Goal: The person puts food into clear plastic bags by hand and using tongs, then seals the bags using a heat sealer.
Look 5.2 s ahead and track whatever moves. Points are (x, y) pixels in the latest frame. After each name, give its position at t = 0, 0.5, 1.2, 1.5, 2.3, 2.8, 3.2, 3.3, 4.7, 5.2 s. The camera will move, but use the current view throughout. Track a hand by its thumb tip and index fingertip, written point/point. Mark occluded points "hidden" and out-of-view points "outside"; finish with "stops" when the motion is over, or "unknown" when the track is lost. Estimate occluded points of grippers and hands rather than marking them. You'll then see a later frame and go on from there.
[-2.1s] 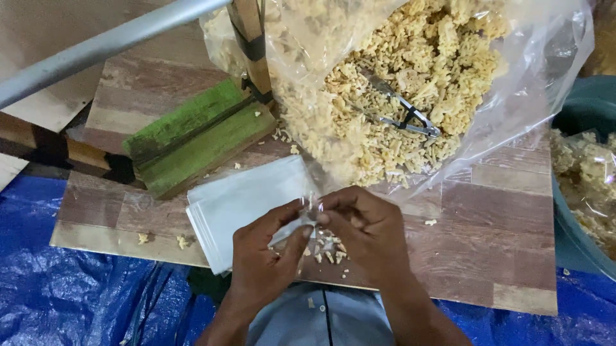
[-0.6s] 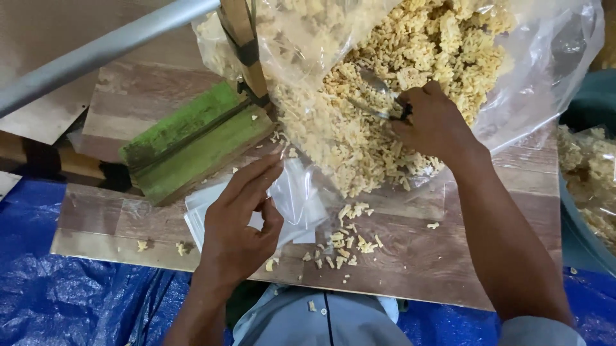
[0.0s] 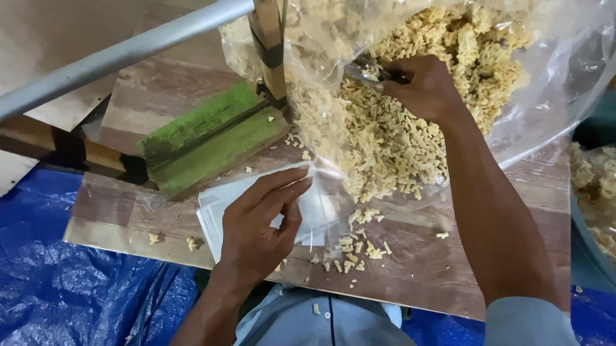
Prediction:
metal tongs with black grips: (375, 75) (436, 103) (400, 63) (442, 76) (474, 149) (487, 154) (467, 163) (465, 163) (433, 19) (441, 25)
small clear plastic bag: (322, 197) (334, 188) (330, 193) (353, 171) (395, 132) (412, 134) (418, 144) (423, 147) (371, 173) (370, 184)
left hand: (296, 199)/(307, 182) (312, 188)/(327, 163) (306, 194)/(319, 168) (336, 179)/(350, 147) (397, 125)/(400, 114) (397, 137)/(401, 99) (405, 147)/(415, 105) (409, 150)/(420, 109) (363, 178)/(365, 143) (361, 193)/(364, 154)
right hand: (382, 85)/(385, 68) (436, 113)/(447, 96) (410, 72)/(411, 87) (459, 90)/(456, 97) (477, 179)/(495, 130) (490, 195)/(507, 129) (467, 184)/(478, 147) (462, 184)/(476, 145) (424, 28)/(431, 21) (426, 30)/(450, 41)

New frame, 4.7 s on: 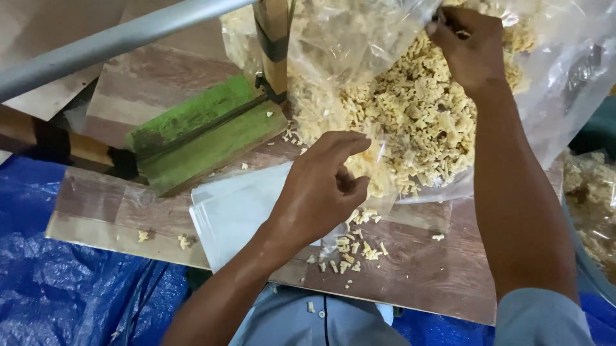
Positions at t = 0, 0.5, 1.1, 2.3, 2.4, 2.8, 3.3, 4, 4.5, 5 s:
metal tongs with black grips: (440, 17) (446, 24) (465, 111) (514, 144) (516, 168) (513, 181) (511, 164) (415, 114) (385, 87) (459, 122)
small clear plastic bag: (373, 175) (373, 186) (360, 195) (401, 156) (408, 153) (427, 152) (395, 148) (348, 160) (342, 164) (377, 156)
left hand: (365, 180)/(368, 144) (363, 196)/(367, 155) (348, 202)/(351, 162) (399, 159)/(402, 119) (408, 156)/(406, 112) (412, 170)/(424, 119) (421, 194)/(480, 152) (329, 174)/(344, 146) (328, 177)/(339, 135) (363, 168)/(382, 122)
right hand: (429, 26)/(437, 19) (430, 27)/(454, 41) (465, 128)/(478, 98) (550, 170)/(531, 140) (550, 197)/(533, 158) (528, 216)/(535, 158) (477, 178)/(475, 166) (427, 125)/(428, 109) (396, 86)/(393, 102) (487, 133)/(477, 142)

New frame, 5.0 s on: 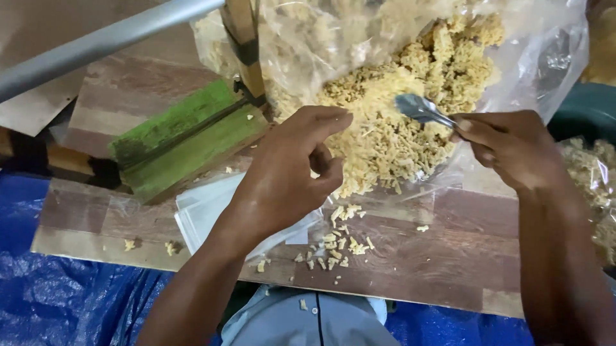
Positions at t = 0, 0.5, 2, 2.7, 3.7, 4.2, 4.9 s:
metal tongs with black grips: (433, 114) (461, 157) (390, 159) (432, 119) (397, 133) (390, 122) (409, 110)
small clear plastic bag: (348, 149) (365, 135) (352, 161) (332, 145) (318, 172) (319, 171) (332, 169)
left hand: (336, 161)/(351, 117) (356, 148)/(364, 98) (383, 210)/(372, 147) (316, 179)/(297, 115) (307, 210)/(301, 155) (318, 208)/(300, 154) (335, 201)/(304, 149)
right hand: (459, 123)/(452, 132) (494, 179)/(481, 144) (415, 164)/(404, 162) (449, 134)/(452, 112) (400, 154)/(410, 132) (388, 132)/(396, 114) (425, 122)/(420, 113)

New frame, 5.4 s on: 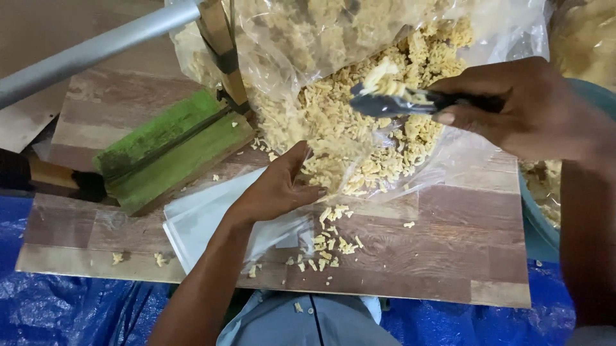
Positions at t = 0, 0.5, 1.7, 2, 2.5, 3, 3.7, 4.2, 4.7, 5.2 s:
metal tongs with black grips: (419, 101) (411, 107) (378, 109) (374, 106) (371, 102) (379, 98) (367, 120) (312, 136) stops
small clear plastic bag: (335, 161) (336, 161) (343, 160) (341, 160) (341, 160) (342, 161) (320, 171) (293, 182) (276, 180) (259, 178)
left hand: (321, 191)/(306, 140) (323, 189)/(314, 140) (330, 192)/(316, 146) (335, 192)/(323, 145) (333, 193)/(327, 148) (337, 191)/(333, 169) (295, 215)/(287, 163) (292, 221)/(270, 156) (264, 212)/(243, 154) (233, 175)/(215, 157)
right hand: (448, 117)/(431, 91) (442, 133)/(421, 69) (419, 147)/(390, 115) (419, 142)/(402, 117) (415, 143)/(386, 97) (417, 143)/(387, 109) (388, 133)/(385, 99) (337, 147)/(321, 129) (317, 149)/(313, 146) (297, 164)/(295, 163)

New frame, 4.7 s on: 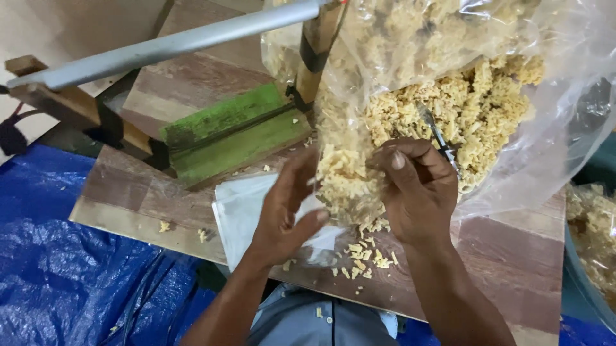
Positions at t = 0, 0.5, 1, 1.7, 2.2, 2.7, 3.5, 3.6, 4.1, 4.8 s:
small clear plastic bag: (346, 181) (334, 177) (334, 180) (342, 189) (342, 187) (343, 193) (342, 191) (345, 184) (329, 188) (322, 177)
left hand: (331, 209)/(317, 151) (311, 169)/(296, 148) (301, 170)/(305, 167) (314, 179)/(306, 177) (349, 188)/(334, 162) (352, 187)/(324, 147) (316, 165)/(314, 160) (317, 167)/(316, 163) (316, 172)/(314, 167) (274, 155)/(267, 145)
right hand: (394, 158)/(389, 155) (373, 170)/(369, 168) (369, 172)/(363, 175) (379, 145)/(379, 149) (379, 152)/(379, 155) (381, 159)/(379, 162) (388, 158)/(383, 164) (380, 161)/(372, 167) (348, 174)/(348, 175) (368, 147)/(378, 148)

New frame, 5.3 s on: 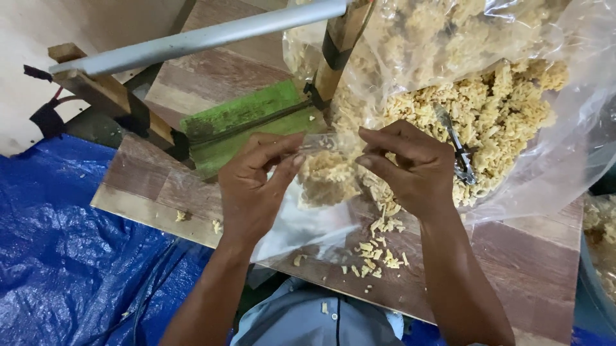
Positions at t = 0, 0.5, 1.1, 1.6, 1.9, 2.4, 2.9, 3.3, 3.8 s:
small clear plastic bag: (329, 169) (312, 163) (276, 130) (264, 126) (258, 117) (255, 111) (249, 105) (249, 104) (292, 148)
left hand: (299, 157)/(299, 137) (276, 158)/(281, 140) (235, 128)/(232, 130) (199, 102)/(212, 109) (189, 91)/(204, 100) (175, 82)/(193, 87) (171, 76)/(192, 82) (173, 75)/(190, 80) (241, 130)/(239, 120)
right hand: (364, 154)/(363, 129) (347, 157)/(347, 133) (312, 114)/(321, 115) (310, 88)/(307, 92) (306, 68)/(302, 77) (299, 52)/(291, 59) (296, 46)/(291, 52) (297, 46)/(291, 47) (340, 112)/(331, 118)

